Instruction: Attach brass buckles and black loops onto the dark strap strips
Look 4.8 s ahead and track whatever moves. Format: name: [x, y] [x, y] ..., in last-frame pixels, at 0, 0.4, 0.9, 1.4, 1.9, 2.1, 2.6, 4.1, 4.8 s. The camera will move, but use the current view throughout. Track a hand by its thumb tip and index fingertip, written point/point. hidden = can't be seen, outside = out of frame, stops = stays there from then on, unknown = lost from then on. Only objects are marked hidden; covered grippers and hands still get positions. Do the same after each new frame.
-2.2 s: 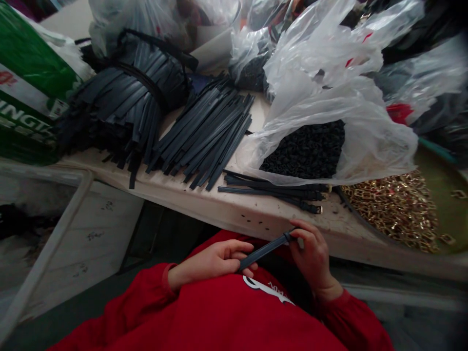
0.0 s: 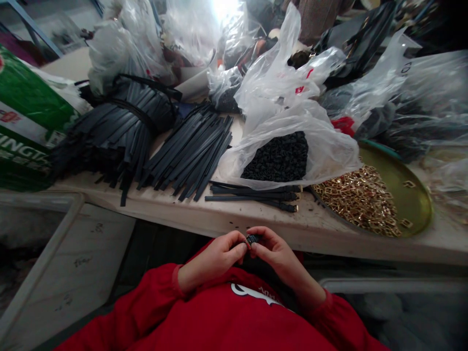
dark strap strip: [250, 241] [250, 236] [255, 236] [257, 242] [250, 238] [246, 237] [244, 237] [241, 236] [246, 231]
brass buckle: [250, 241] [243, 240] [247, 240] [248, 248] [250, 235] [255, 231] [254, 233] [243, 245] [261, 224]
left hand: [246, 248]/[247, 252] [242, 242]/[242, 248] [248, 240]/[243, 245] [250, 248]/[244, 252] [246, 243]/[248, 245] [241, 242]/[248, 240] [238, 240]/[245, 242] [241, 247]/[240, 251] [239, 234]/[242, 242]
right hand: [252, 246]/[251, 235] [268, 234]/[268, 226] [249, 241]/[251, 243] [250, 250]/[252, 250] [252, 238]/[253, 232] [256, 235]/[256, 231] [259, 231]/[257, 236] [242, 250]/[244, 246] [263, 226]/[264, 222]

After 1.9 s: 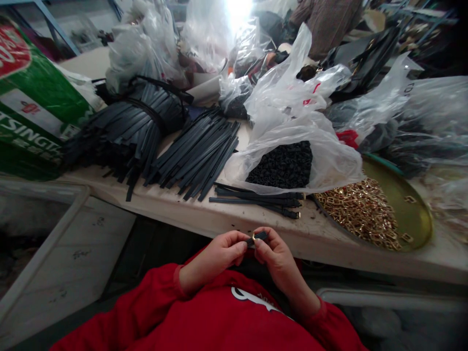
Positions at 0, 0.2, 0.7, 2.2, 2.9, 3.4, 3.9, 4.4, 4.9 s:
brass buckle: [254, 237] [259, 233] [258, 236] [246, 247] [264, 227] [252, 236] [249, 239] [248, 242] hidden
left hand: [249, 244]/[251, 247] [244, 244]/[251, 242] [241, 241]/[248, 244] [243, 248]/[242, 253] [243, 236]/[244, 243] [251, 243]/[253, 244] [249, 243]/[245, 247] [252, 247]/[247, 247] [252, 233]/[249, 240]
right hand: [256, 240]/[256, 234] [260, 237]/[260, 233] [263, 234]/[260, 239] [244, 252]/[246, 248] [267, 229]/[268, 225] [255, 237]/[254, 236] [257, 236]/[255, 244] [252, 243]/[256, 245] [272, 235]/[268, 217]

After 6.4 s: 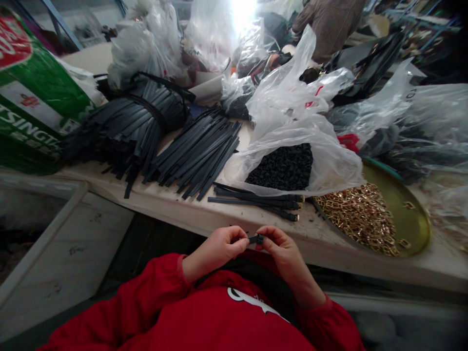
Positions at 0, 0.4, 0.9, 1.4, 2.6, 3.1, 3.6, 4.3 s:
dark strap strip: [252, 240] [249, 239] [248, 237] [240, 247] [248, 266] [248, 268] [248, 267] [272, 205]
bunch of dark straps with buckles: [257, 200] [257, 200] [257, 200] [257, 200] [257, 200] [257, 200] [257, 200] [269, 199]
left hand: [248, 240]/[246, 247] [247, 239]/[247, 246] [242, 239]/[246, 228] [243, 245]/[239, 239] [246, 264]/[254, 253] [246, 263]/[253, 257] [244, 271]/[243, 279] [259, 212]/[262, 205]
right hand: [259, 238]/[258, 234] [254, 238]/[249, 233] [258, 234]/[251, 233] [246, 250]/[250, 247] [253, 262]/[250, 265] [252, 263]/[255, 264] [251, 270]/[246, 264] [287, 214]/[289, 211]

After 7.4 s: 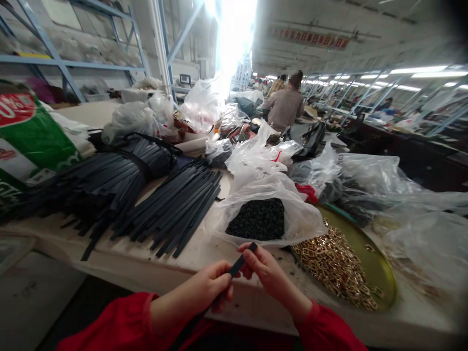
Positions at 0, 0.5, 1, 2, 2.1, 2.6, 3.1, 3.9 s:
dark strap strip: [230, 275] [213, 263] [210, 272] [200, 269] [202, 270] [221, 274] [243, 283] [255, 279]
small black loop: hidden hidden hidden hidden hidden [267, 223] [249, 280] hidden
left hand: [233, 280]/[238, 282] [225, 251]/[231, 245] [222, 256]/[229, 250] [186, 226]/[180, 228] [202, 220]/[198, 224] [244, 253]/[249, 252] [244, 288]/[246, 300] [254, 281]/[250, 295]

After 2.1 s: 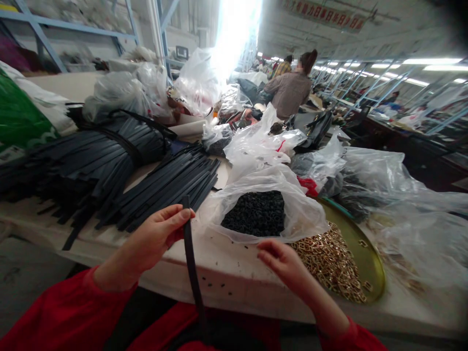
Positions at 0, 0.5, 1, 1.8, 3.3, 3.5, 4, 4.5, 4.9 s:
dark strap strip: [192, 271] [214, 271] [237, 280] [250, 276] [241, 295] [240, 292] [241, 292] [243, 304] [233, 265]
small black loop: hidden [265, 217] [244, 278] hidden hidden hidden hidden hidden hidden
brass buckle: hidden hidden hidden hidden [242, 292] [236, 290] [235, 295] [235, 302] hidden
left hand: [194, 215]/[189, 218] [239, 250]/[245, 248] [238, 287]/[240, 298] [248, 278]/[243, 292] [238, 305]/[239, 313] [241, 299]/[234, 300] [238, 301]/[233, 304] [242, 310]/[230, 317] [236, 270]/[235, 278]
right hand: [259, 253]/[257, 253] [264, 222]/[261, 215] [249, 274]/[246, 268] [303, 243]/[300, 235] [246, 295]/[247, 292] [241, 297]/[241, 300] [248, 288]/[247, 292] [240, 308]/[242, 311] [265, 226]/[263, 227]

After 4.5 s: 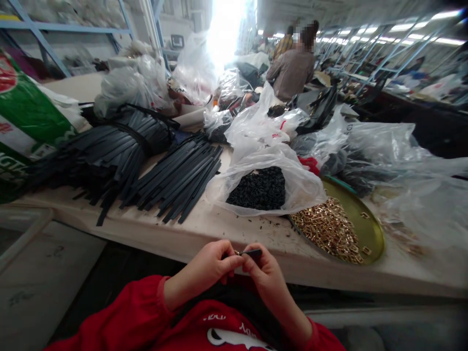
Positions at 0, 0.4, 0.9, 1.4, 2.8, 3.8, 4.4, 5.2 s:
dark strap strip: [246, 254] [237, 229] [235, 214] [209, 221] [239, 242] [241, 253] [237, 252] [238, 259]
small black loop: hidden hidden [257, 198] hidden hidden hidden [245, 248] hidden
left hand: [244, 258]/[235, 265] [239, 232]/[238, 239] [240, 215]/[239, 221] [228, 203]/[226, 209] [245, 251]/[244, 253] [241, 258]/[246, 256] [237, 252]/[238, 264] [231, 263]/[240, 250]
right hand: [242, 256]/[245, 260] [266, 199]/[264, 201] [257, 201]/[261, 203] [251, 212]/[249, 211] [247, 247]/[246, 252] [248, 249]/[241, 252] [246, 254]/[246, 244] [238, 261]/[238, 255]

